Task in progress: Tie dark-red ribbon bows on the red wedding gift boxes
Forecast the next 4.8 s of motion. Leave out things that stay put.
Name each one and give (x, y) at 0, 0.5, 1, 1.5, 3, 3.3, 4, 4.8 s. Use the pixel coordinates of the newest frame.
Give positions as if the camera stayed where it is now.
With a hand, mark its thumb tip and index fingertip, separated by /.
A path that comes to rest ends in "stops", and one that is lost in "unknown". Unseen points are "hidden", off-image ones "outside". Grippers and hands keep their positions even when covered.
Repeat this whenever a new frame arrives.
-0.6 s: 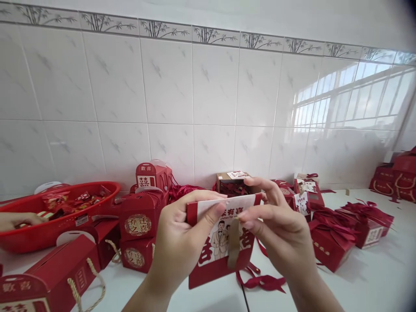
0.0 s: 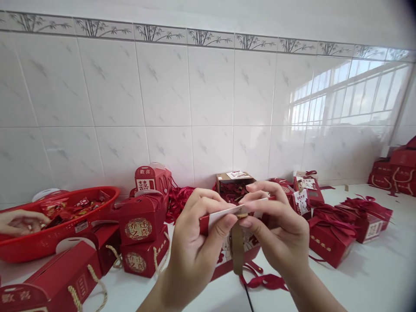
red gift box with wedding couple picture: (229, 243) (233, 235) (235, 235) (238, 234) (254, 216) (241, 225) (246, 223) (249, 222)
gold handle strap: (238, 245) (243, 245) (253, 240) (255, 243) (221, 210) (186, 214) (216, 237) (220, 239)
left hand: (230, 217)/(235, 217) (232, 217)/(236, 219) (232, 222)/(237, 225) (233, 224)/(237, 229) (217, 217)/(214, 218) (181, 210)/(182, 201) (230, 219)/(237, 214) (236, 225)/(240, 220)
right hand: (242, 218)/(246, 207) (250, 220)/(244, 223) (252, 224)/(247, 228) (254, 227)/(250, 233) (255, 203)/(269, 205) (243, 233)/(263, 230) (242, 241)/(262, 237) (242, 236)/(263, 233)

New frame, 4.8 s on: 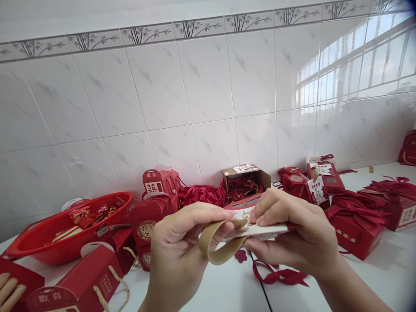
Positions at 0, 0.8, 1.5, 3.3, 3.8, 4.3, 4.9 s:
red gift box with wedding couple picture: (250, 220) (250, 216) (246, 216) (284, 144) (342, 179) stops
gold handle strap: (214, 244) (225, 272) (223, 283) (340, 135) hidden hidden hidden
red gift box with red cord handles: (151, 221) (151, 221) (151, 221) (151, 221) (151, 221) (179, 235) (215, 255)
left hand: (232, 227)/(235, 222) (235, 257)/(245, 250) (234, 265)/(244, 271) unknown
right hand: (241, 239)/(264, 234) (254, 248)/(269, 245) (257, 254)/(255, 251) (311, 152)/(312, 157) (291, 164)/(294, 155) (247, 206)/(244, 203) (254, 252)/(254, 244)

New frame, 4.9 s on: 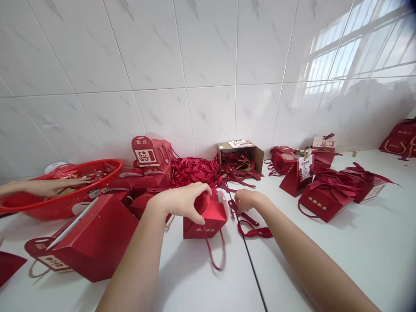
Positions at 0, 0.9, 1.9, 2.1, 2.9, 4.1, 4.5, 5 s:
red gift box with red cord handles: (204, 215) (223, 250) (225, 305) (225, 305) (218, 245) (225, 287) (225, 267) (230, 279)
dark-red satin ribbon: (255, 231) (268, 233) outside outside outside outside outside outside
left hand: (201, 221)/(210, 197) (227, 244)/(226, 206) outside outside (214, 213)/(206, 199) (219, 221)/(225, 219) (218, 233)/(208, 214) (205, 237)/(203, 221)
right hand: (238, 215)/(239, 209) (257, 232)/(263, 234) outside (300, 263)/(275, 248) (262, 202)/(266, 213) (233, 225)/(231, 221) (305, 199)/(300, 213) (219, 237)/(227, 242)

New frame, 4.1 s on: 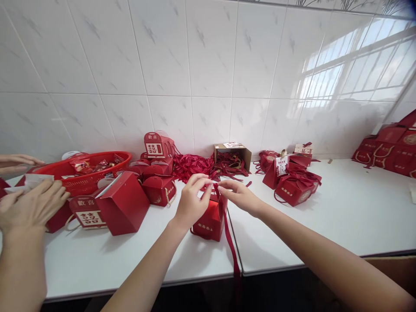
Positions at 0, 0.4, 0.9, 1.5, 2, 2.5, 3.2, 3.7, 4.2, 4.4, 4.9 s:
red gift box with red cord handles: (209, 217) (211, 218) (214, 223) stops
dark-red satin ribbon: (229, 234) (232, 226) (235, 237) (239, 238) (236, 229) (239, 235) (236, 202) (236, 213) (234, 209) (234, 201) (240, 190)
left hand: (209, 185)/(213, 186) (208, 199)/(202, 189) (199, 199)/(198, 193) (198, 199)/(202, 196) (187, 207)/(185, 211) (209, 199)/(204, 208) (199, 196)/(191, 204) (205, 205)/(199, 212) (198, 218)/(203, 205) (183, 192)/(185, 192) (188, 161)/(183, 159)
right hand: (217, 188)/(217, 190) (244, 159)/(245, 168) (208, 197)/(214, 202) (202, 202)/(208, 207) (215, 187)/(218, 189) (226, 209)/(234, 217) (247, 206)/(256, 202) (243, 216)/(254, 230) (233, 233)/(227, 222) (245, 207)/(247, 198) (259, 166)/(255, 165)

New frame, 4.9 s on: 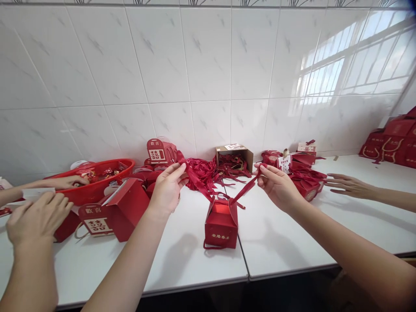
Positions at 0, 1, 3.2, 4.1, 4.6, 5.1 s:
red gift box with red cord handles: (221, 225) (221, 225) (236, 229) (231, 238) stops
dark-red satin ribbon: (242, 192) (222, 171) (234, 207) (234, 212) (228, 217) (228, 222)
left hand: (189, 165)/(184, 164) (225, 164)/(215, 155) (226, 204)/(226, 214) (227, 215)/(230, 221) (217, 213)/(211, 225) (211, 217)/(206, 226)
right hand: (260, 167)/(256, 166) (225, 152)/(218, 159) (241, 203)/(247, 214) (237, 222)/(238, 222) (243, 221)/(249, 222) (249, 223)/(248, 213)

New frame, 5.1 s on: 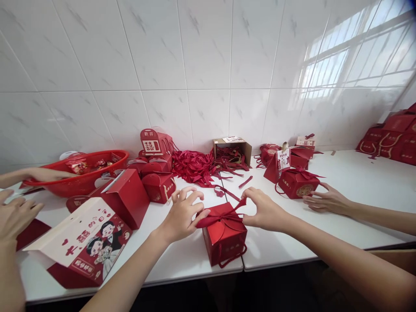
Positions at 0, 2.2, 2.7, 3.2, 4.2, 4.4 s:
dark-red satin ribbon: (222, 217) (339, 169) stops
red gift box with gold cord handles: (160, 188) (155, 186) (189, 187) (203, 190) (225, 229) (224, 228)
dark-red satin ribbon: hidden (246, 164) (275, 208) (261, 228) (256, 237) (255, 238)
left hand: (206, 210)/(201, 219) (178, 182)/(172, 172) (188, 196)/(191, 201) (197, 182)/(195, 175) (225, 210)/(230, 210) (222, 202)/(227, 205)
right hand: (245, 217)/(244, 207) (279, 137)/(280, 139) (252, 164)/(259, 176) (229, 191)/(238, 201) (231, 206)/(238, 217) (231, 201)/(232, 198)

